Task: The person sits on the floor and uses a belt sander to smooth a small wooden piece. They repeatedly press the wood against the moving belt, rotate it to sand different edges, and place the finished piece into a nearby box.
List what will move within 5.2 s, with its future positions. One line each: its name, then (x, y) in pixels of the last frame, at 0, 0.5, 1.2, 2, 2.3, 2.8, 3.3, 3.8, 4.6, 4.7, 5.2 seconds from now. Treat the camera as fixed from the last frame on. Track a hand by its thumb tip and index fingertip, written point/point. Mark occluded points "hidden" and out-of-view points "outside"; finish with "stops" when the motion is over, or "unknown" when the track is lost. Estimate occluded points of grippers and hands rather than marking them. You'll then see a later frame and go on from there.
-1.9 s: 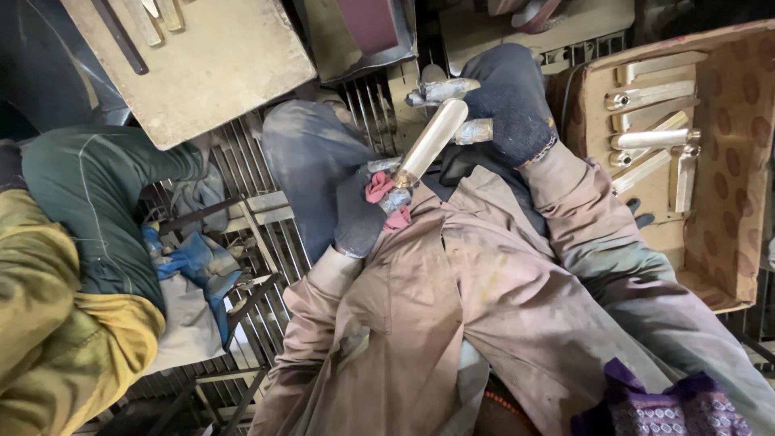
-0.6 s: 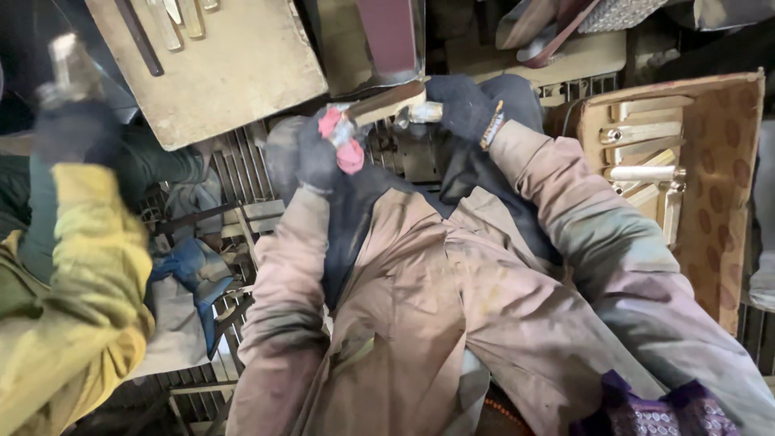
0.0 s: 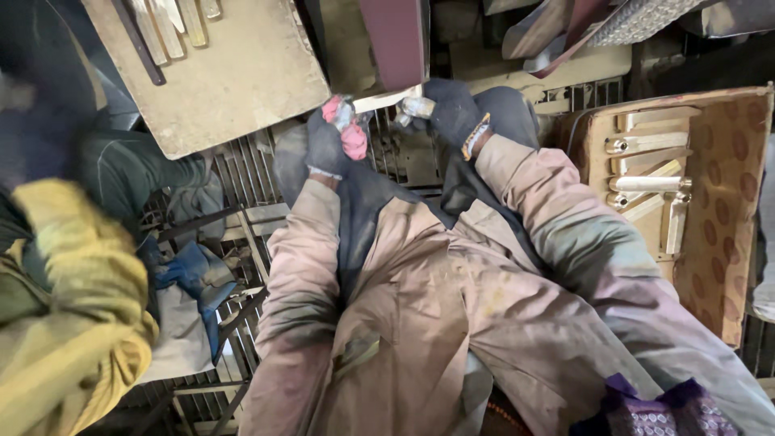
brass-colored lever handle: (385, 101) (382, 102) (393, 111) (440, 174) (446, 180) (605, 155) hidden hidden hidden hidden hidden
left hand: (336, 100)/(345, 117) (332, 106)/(341, 118) (351, 137)/(356, 146) (407, 215)/(401, 207) (415, 216)/(411, 200) (379, 204)/(373, 196) (302, 193)/(273, 181) (266, 166)/(261, 151) (207, 14)/(207, 20) (213, 5)/(212, 9) (211, 8)/outside
right hand: (406, 100)/(404, 104) (404, 102)/(400, 103) (419, 112)/(411, 109) (491, 147)/(458, 139) (502, 178)/(475, 150) (565, 172)/(565, 141) (476, 143)/(476, 121) (465, 125)/(463, 111) (444, 115)/(446, 105) (443, 116)/(444, 106) (441, 117)/(439, 106)

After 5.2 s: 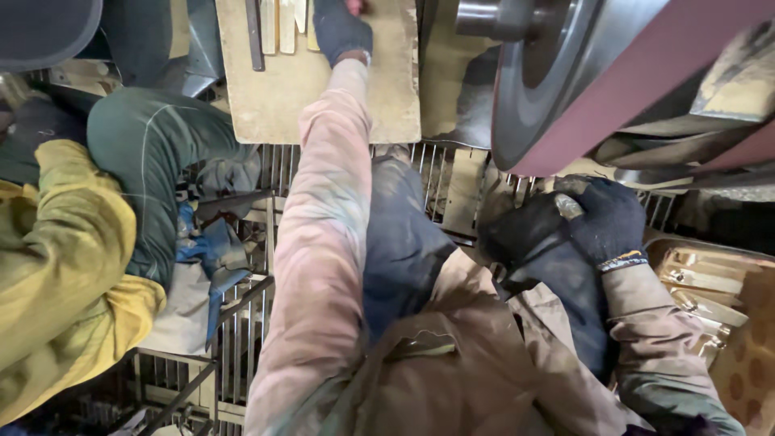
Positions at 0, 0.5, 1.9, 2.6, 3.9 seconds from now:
brass-colored lever handle: hidden (347, 120) (547, 279) (495, 244) (471, 155)
left hand: (351, 16)/(347, 6) (322, 115)/(320, 127) (398, 261)/(392, 244) (441, 243)/(448, 238) (434, 148)/(433, 146)
right hand: (559, 201)/(559, 189) (568, 205)/(568, 191) (562, 291)/(559, 269) (528, 267)/(520, 247) (505, 166)/(500, 165)

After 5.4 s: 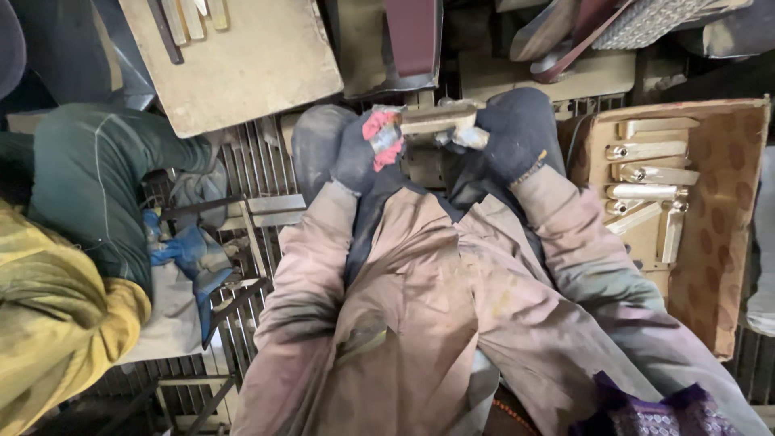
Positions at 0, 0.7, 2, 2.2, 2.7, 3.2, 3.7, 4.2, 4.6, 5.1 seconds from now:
brass-colored lever handle: (434, 121) (394, 110) (391, 94) (396, 91) (395, 91) (400, 91) (409, 91) (416, 87) stops
left hand: (387, 129)/(390, 127) (349, 115)/(356, 109) (359, 97)/(359, 93) (358, 98)/(360, 91) (364, 92)/(364, 91) (373, 96)/(368, 90) (374, 98)/(371, 93) (377, 100)/(376, 95) (380, 99)/(378, 90) (382, 97)/(381, 91)
right hand: (448, 141)/(443, 125) (421, 117)/(414, 111) (416, 93)/(412, 98) (419, 93)/(414, 97) (422, 90)/(417, 94) (428, 87)/(422, 90) (432, 88)/(427, 90) (437, 87)/(430, 89) stops

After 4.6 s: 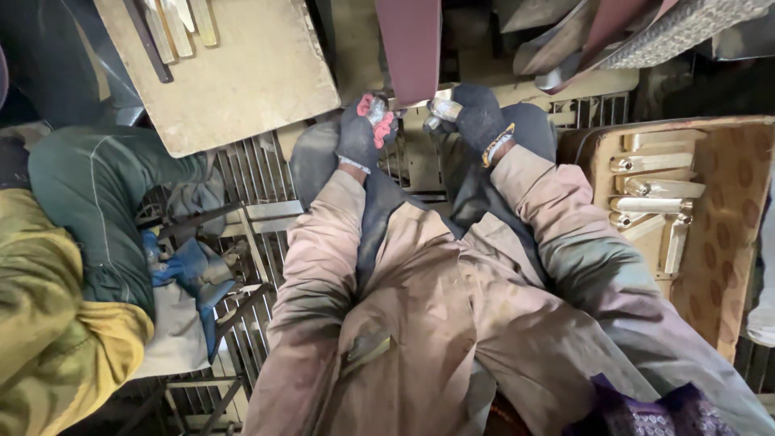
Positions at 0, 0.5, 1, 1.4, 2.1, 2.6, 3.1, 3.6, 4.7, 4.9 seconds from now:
brass-colored lever handle: (415, 101) (418, 99) (436, 145) (439, 125) (434, 97) (425, 96) (423, 100) (420, 97) (452, 177) (456, 189)
left hand: (378, 106)/(376, 98) (380, 104)/(379, 98) (387, 152)/(396, 145) (393, 141)/(395, 137) (393, 104)/(396, 88) (390, 108)/(384, 97) (385, 116)/(379, 102) (382, 108)/(378, 95) (414, 215)/(412, 206) (416, 233)/(408, 219)
right hand: (438, 100)/(431, 101) (440, 100)/(434, 100) (458, 146)/(461, 128) (466, 130)/(465, 114) (456, 95)/(451, 88) (451, 96)/(446, 80) (447, 96)/(442, 81) (444, 90)/(438, 76) (477, 188)/(464, 149) (489, 200)/(470, 164)

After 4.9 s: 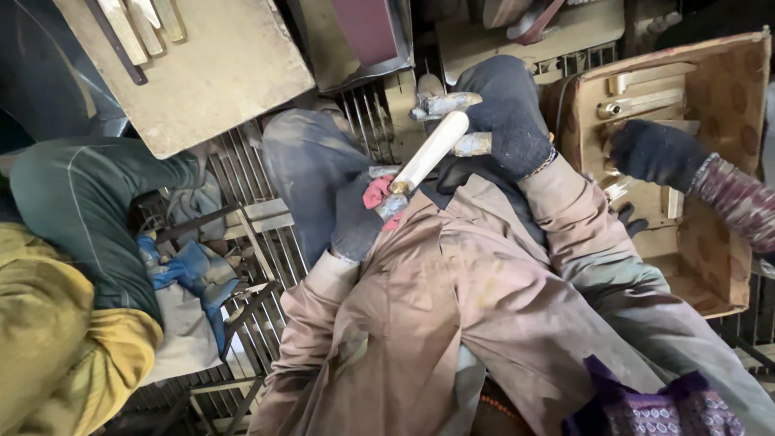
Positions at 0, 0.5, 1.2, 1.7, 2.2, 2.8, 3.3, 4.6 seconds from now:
brass-colored lever handle: (431, 151) (418, 141) (404, 64) (402, 69) (401, 75) (427, 151) (410, 149) (372, 74)
left hand: (401, 205)/(393, 192) (378, 179)/(377, 165) (371, 84)/(360, 73) (364, 87)/(354, 79) (364, 96)/(365, 93) (393, 203)/(388, 181) (364, 183)/(363, 173) (335, 86)/(327, 86)
right hand: (458, 151)/(437, 119) (441, 147)/(433, 116) (421, 57)/(416, 48) (420, 61)/(415, 47) (429, 77)/(424, 66) (450, 157)/(436, 124) (432, 153)/(417, 115) (390, 70)/(393, 77)

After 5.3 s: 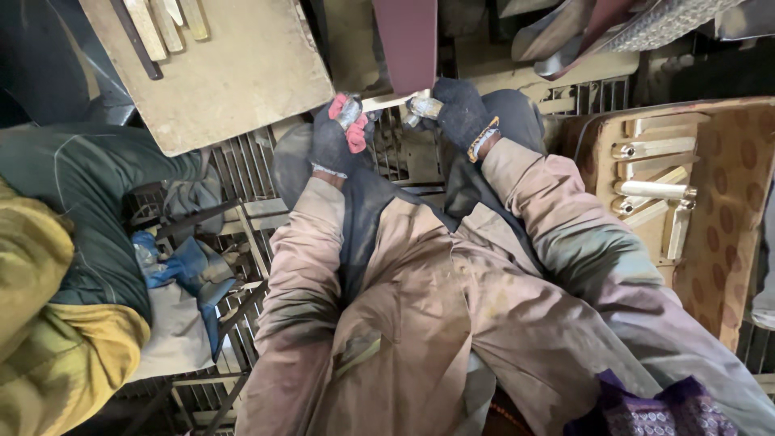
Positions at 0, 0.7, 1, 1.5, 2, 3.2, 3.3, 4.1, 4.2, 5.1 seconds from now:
brass-colored lever handle: (392, 101) (445, 166) (469, 181) (521, 197) (729, 203) hidden hidden hidden hidden hidden
brass-colored lever handle: (193, 18) (193, 18) (193, 18) (193, 18) (193, 18) (193, 18) (193, 18) (178, 19) (178, 17) (299, 176)
left hand: (353, 107)/(346, 110) (413, 210)/(409, 204) (432, 229)/(433, 212) (449, 228)/(448, 219) (441, 218)/(436, 215) (244, 109)/(240, 107) (228, 88)/(222, 87) (205, 28)/(196, 22) (206, 34)/(204, 34) (272, 212)/(279, 211)
right hand: (414, 104)/(415, 105) (472, 151)/(453, 119) (509, 157)/(480, 135) (582, 171)/(555, 142) (768, 206)/outside (467, 138)/(461, 123) (465, 133)/(460, 119) (464, 127)/(461, 117) (465, 127)/(459, 114) (463, 153)/(458, 134)

